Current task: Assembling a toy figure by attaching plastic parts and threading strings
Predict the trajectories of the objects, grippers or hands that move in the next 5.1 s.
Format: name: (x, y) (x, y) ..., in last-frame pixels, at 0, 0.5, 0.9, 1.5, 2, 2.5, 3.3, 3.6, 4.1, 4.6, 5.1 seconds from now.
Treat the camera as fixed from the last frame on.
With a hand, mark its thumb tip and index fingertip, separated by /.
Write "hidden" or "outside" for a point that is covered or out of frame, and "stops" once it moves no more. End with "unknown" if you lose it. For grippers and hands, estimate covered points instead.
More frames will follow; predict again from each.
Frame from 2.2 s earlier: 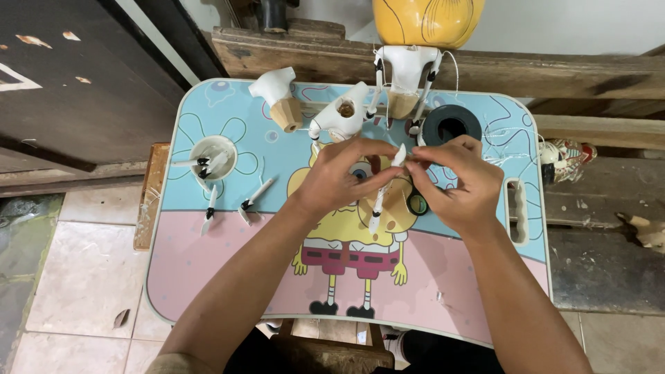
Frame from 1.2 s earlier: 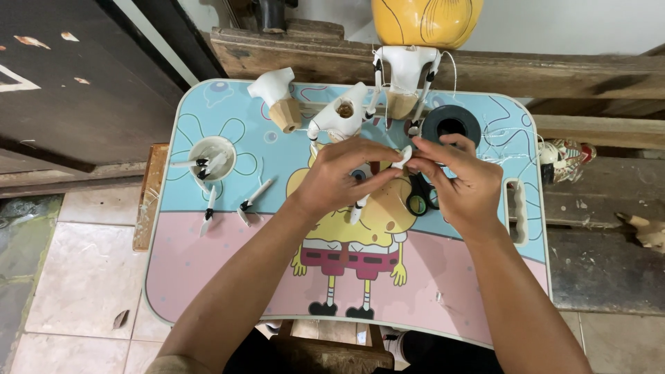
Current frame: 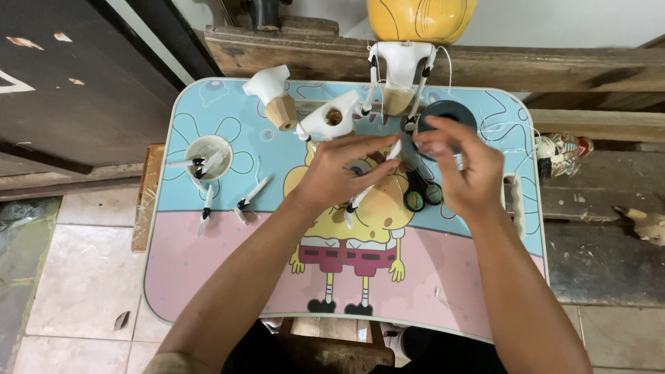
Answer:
white jointed toy limb with black joints: (371, 184) (371, 183) (367, 170) (364, 169) (363, 167) stops
white and tan toy torso with one arm: (330, 118) (272, 177) stops
black spool of white string: (446, 125) (446, 125) (446, 125) (480, 93) (492, 111) (473, 143) (462, 136) stops
length of white string: hidden hidden hidden hidden hidden hidden hidden hidden hidden (429, 129) (437, 155)
left hand: (395, 163)/(400, 137) (396, 159)/(400, 136) (384, 150)/(381, 124) (385, 150)/(387, 134) (388, 147)/(390, 135) (385, 147)/(390, 138) (387, 152)/(393, 136) (386, 152)/(392, 135) (386, 152)/(392, 135) (384, 147)/(387, 136) (383, 146)/(388, 137)
right hand: (433, 141)/(428, 120) (483, 122)/(463, 117) (504, 142)/(477, 119) (485, 128)/(492, 106) (517, 144)/(521, 111) (523, 164)/(492, 145) (418, 143)/(418, 147) (428, 142)/(433, 141) (425, 148)/(429, 147) (456, 131)/(450, 131) (470, 137)/(450, 137)

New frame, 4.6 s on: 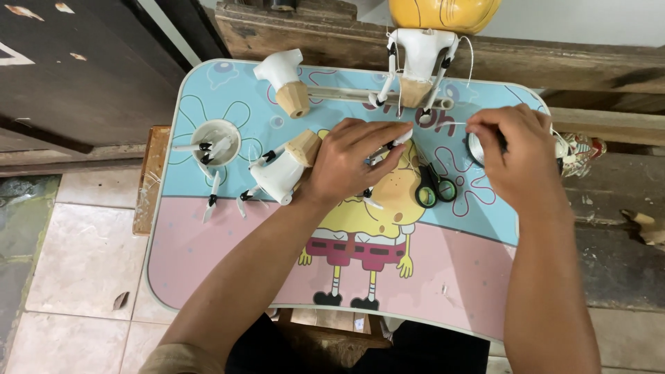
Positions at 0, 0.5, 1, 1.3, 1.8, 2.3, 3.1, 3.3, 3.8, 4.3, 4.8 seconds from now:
white jointed toy limb with black joints: (374, 159) (375, 159) (376, 159) (375, 159) (374, 159) (374, 157) (375, 155) (372, 154) (370, 149) (369, 145) (369, 143)
length of white string: (449, 124) (459, 150) (447, 157) (452, 155) (443, 159) (428, 169) (418, 170) (420, 170) (487, 117) (521, 106) (440, 165)
left hand: (403, 140)/(408, 129) (402, 139)/(409, 130) (404, 140)/(408, 129) (403, 140)/(408, 129) (403, 140)/(409, 128) (404, 139)/(407, 124) (402, 138)/(406, 122) (400, 136)/(403, 120) (393, 128)/(392, 111) (389, 126)/(385, 108) (385, 125)/(380, 106)
right hand: (478, 127)/(472, 126) (492, 134)/(472, 133) (472, 148)/(458, 146) (480, 144)/(465, 143) (468, 153)/(455, 149) (451, 160)/(438, 137) (428, 190)/(430, 197) (457, 191)/(452, 195) (538, 120)/(520, 123) (578, 100)/(584, 100) (478, 162)/(474, 159)

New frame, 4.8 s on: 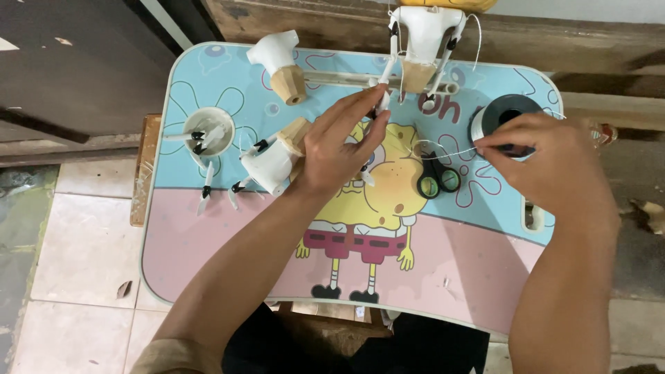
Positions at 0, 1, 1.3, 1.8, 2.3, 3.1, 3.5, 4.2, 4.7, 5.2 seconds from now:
black and green scissors: (432, 167) (429, 173) (433, 188) (499, 182) (507, 190) (501, 188) (499, 181) stops
length of white string: (445, 155) (457, 167) stops
right hand: (485, 150)/(480, 146) (441, 194)/(449, 188) (448, 210)/(446, 188) (510, 209)/(504, 194) (529, 195)/(509, 190) (532, 202)/(500, 201) (533, 183)/(499, 181) (505, 181)/(496, 194) (517, 186)/(509, 202) (557, 203)/(500, 180)

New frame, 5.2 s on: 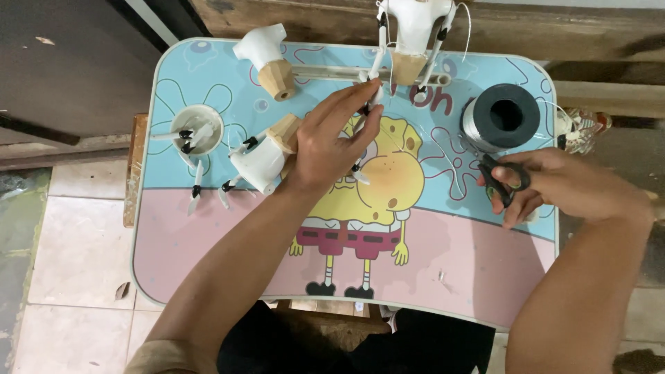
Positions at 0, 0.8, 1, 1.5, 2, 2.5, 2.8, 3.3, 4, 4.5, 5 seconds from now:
black and green scissors: (492, 167) (492, 164) (492, 163) (494, 167) (478, 196) (449, 219) (439, 227) (433, 234) stops
length of white string: (448, 159) (448, 159) (448, 159) (448, 159) (448, 159) (448, 159) (448, 159) (448, 159) (454, 157) (453, 158) (463, 160)
right hand: (548, 192)/(491, 171) (507, 173)/(491, 185) (524, 172)/(490, 175) (492, 182)/(483, 185) (505, 213)/(488, 195) (476, 233)/(468, 228) (468, 237)/(457, 240) (457, 151)/(450, 147) (449, 144)/(444, 141) (462, 166)/(459, 174) (470, 170)/(467, 177)

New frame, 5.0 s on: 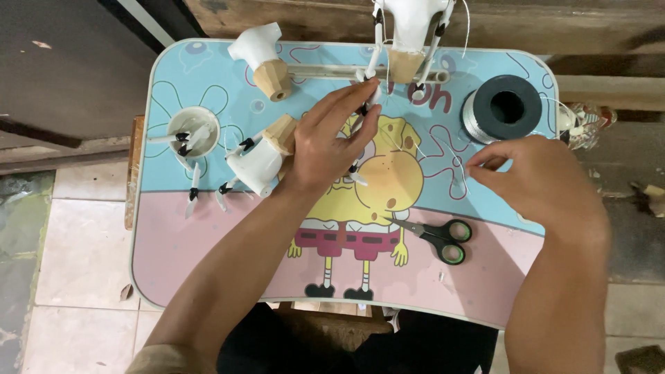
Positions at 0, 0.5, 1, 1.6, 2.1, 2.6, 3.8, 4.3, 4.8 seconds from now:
white jointed toy limb with black joints: (357, 125) (357, 125) (357, 125) (358, 125) (363, 131) (371, 144) (378, 146) (380, 132) (391, 136)
length of white string: (460, 163) (457, 161) (461, 166) (460, 166) (486, 106) (537, 112) (427, 144) (432, 127) (433, 121)
left hand: (375, 103)/(373, 85) (375, 103)/(373, 85) (376, 104)/(372, 85) (376, 104)/(374, 86) (387, 114)/(384, 91) (383, 117)/(392, 103) (378, 120)/(378, 116) (362, 109)/(366, 109) (359, 112)/(364, 113)
right hand: (471, 170)/(468, 177) (465, 172)/(462, 182) (468, 184)/(471, 192) (469, 177)/(470, 181) (501, 111)/(504, 113) (627, 183)/(590, 133) (412, 139)/(420, 125) (425, 122)/(428, 118) (437, 123)/(439, 116)

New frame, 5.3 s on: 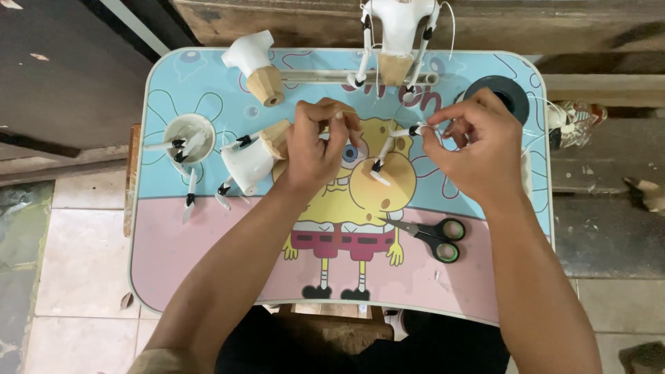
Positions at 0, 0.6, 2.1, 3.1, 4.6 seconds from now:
white jointed toy limb with black joints: (390, 140) (380, 144) stops
white and tan toy torso with one arm: (257, 156) (257, 156) (257, 156) (257, 156) (304, 148)
length of white string: (429, 127) (412, 128) (395, 133) (389, 134) hidden
left hand: (339, 109)/(343, 111) (327, 111)/(328, 111) (384, 127)/(384, 126) (364, 135)/(379, 128) (288, 151)/(293, 131)
right hand: (429, 127)/(432, 122) (426, 131)/(427, 128) (405, 125)/(404, 128) (395, 121)/(396, 121) (394, 126)/(393, 126)

